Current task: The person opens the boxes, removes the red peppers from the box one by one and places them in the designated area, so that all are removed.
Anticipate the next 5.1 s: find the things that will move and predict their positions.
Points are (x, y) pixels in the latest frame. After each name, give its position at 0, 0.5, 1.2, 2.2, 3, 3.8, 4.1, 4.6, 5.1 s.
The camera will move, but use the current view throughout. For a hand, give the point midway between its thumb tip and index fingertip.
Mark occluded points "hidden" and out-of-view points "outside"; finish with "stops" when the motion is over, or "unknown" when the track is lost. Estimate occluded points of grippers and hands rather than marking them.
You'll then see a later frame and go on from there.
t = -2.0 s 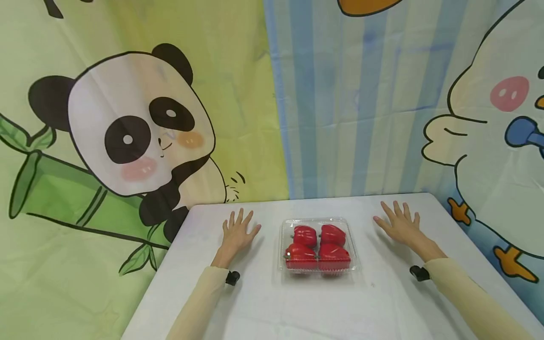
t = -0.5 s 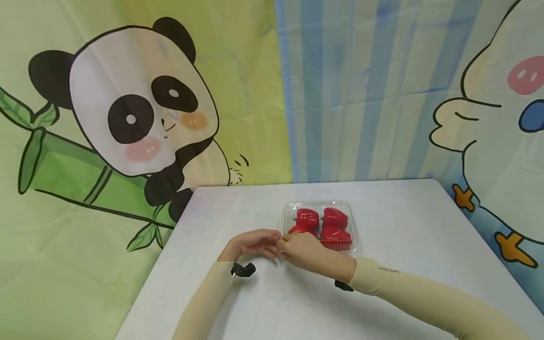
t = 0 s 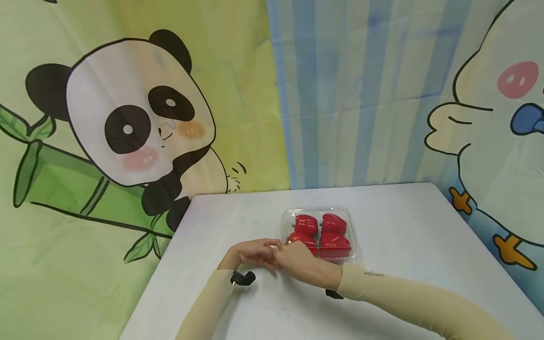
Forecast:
left hand: (279, 256) (282, 255) (282, 256) (278, 247) (283, 221) (285, 224) stops
right hand: (277, 261) (279, 259) (279, 257) (305, 257) (355, 224) (343, 191) (344, 200) stops

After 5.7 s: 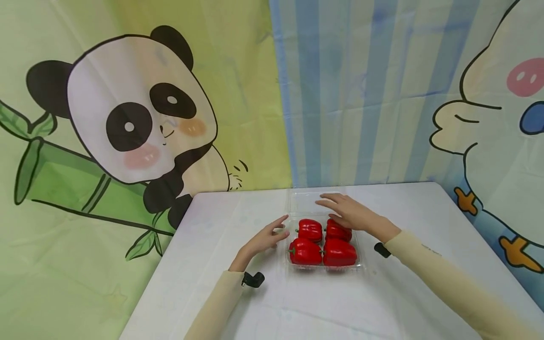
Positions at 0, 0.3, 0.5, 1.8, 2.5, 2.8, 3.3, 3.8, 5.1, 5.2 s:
red bell pepper: (310, 230) (310, 230) (310, 230) (310, 232) (310, 232) (311, 232) (312, 232) (314, 231) (319, 220) (321, 219)
right hand: (323, 211) (309, 231) (309, 235) (307, 238) (307, 237) (307, 237) (309, 235) (309, 233) (314, 220) (317, 219)

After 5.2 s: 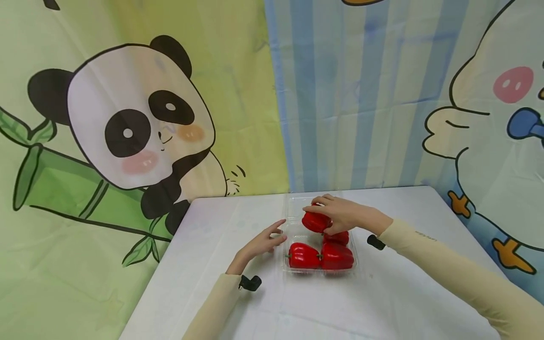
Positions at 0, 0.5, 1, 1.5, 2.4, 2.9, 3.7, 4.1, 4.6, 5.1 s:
red bell pepper: (316, 221) (330, 213) (345, 207) (361, 207) (368, 215) stops
right hand: (313, 222) (328, 216) (342, 209) (358, 208) (364, 216) (361, 216) (357, 214) (346, 215) (336, 235) (334, 239)

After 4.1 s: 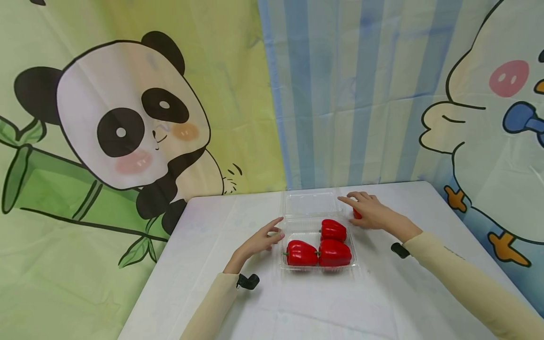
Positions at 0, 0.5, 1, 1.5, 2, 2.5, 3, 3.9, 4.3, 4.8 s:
right hand: (344, 212) (333, 232) (332, 236) (331, 237) (332, 238) (332, 238) (332, 238) (332, 236) (332, 233) (334, 230)

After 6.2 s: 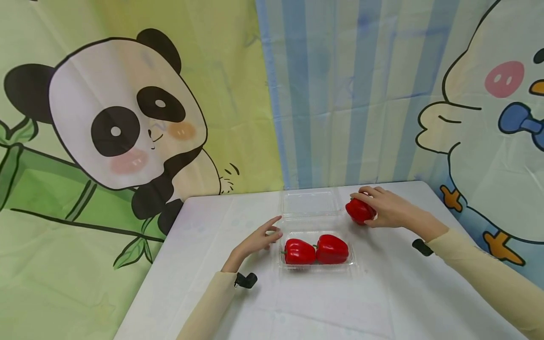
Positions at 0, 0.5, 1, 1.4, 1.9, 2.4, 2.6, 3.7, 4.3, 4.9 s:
red bell pepper: (360, 210) (378, 204) (385, 205) stops
right hand: (359, 212) (376, 207) (384, 208) (385, 211) (381, 210) (376, 207) (362, 205) (301, 255) (295, 260) (295, 257)

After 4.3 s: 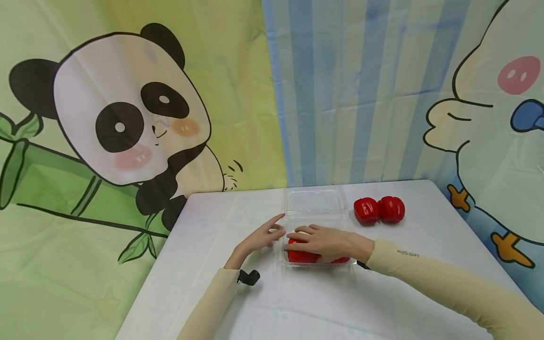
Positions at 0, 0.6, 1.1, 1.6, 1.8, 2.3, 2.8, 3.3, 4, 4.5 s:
red bell pepper: (303, 251) (301, 250) (302, 242) (310, 234) (315, 230) (330, 223) (349, 220) (367, 222) (375, 231) (376, 234)
right hand: (299, 259) (298, 255) (300, 248) (307, 240) (312, 237) (329, 230) (347, 225) (364, 227) (371, 234) (371, 237)

